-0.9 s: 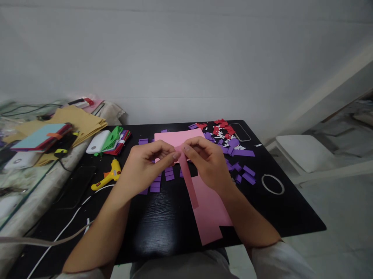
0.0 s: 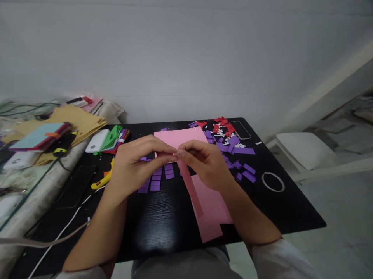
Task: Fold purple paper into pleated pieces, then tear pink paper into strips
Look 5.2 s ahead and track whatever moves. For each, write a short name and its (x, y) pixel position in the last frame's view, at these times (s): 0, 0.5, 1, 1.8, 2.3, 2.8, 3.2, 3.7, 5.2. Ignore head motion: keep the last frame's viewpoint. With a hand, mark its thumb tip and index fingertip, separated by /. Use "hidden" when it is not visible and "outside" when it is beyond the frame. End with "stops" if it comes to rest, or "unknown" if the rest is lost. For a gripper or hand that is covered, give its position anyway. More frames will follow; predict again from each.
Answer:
pink paper strip: (190, 185) (194, 182) (195, 185) (195, 184) (192, 170) (175, 152) (171, 151) (171, 153) (163, 223)
left hand: (175, 158)/(177, 153) (172, 158)/(176, 156) (170, 159)/(179, 159) (172, 153)/(171, 157) (168, 145)/(167, 149) (173, 148)/(173, 148) (167, 144)/(166, 149) (168, 147)/(169, 149) (145, 225)/(146, 228)
right hand: (176, 153)/(175, 156) (176, 155)/(176, 160) (174, 156)/(175, 160) (174, 152)/(176, 155) (175, 149)/(170, 159) (172, 151)/(168, 158) (172, 153)/(169, 162) (173, 156)/(171, 165) (182, 217)/(179, 206)

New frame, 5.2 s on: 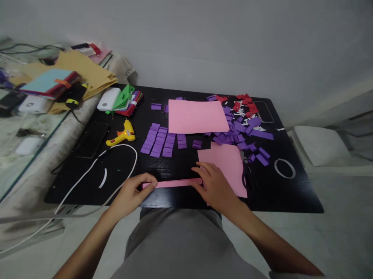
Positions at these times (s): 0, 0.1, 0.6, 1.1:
pink paper strip: (173, 184) (169, 187) (169, 192) (173, 191)
left hand: (157, 183)/(157, 186) (157, 187)/(157, 190) (163, 190)/(164, 194) (169, 188)/(171, 191)
right hand: (190, 182)/(188, 173) (182, 191)/(177, 182) (176, 193)/(172, 194) (178, 190)/(175, 193)

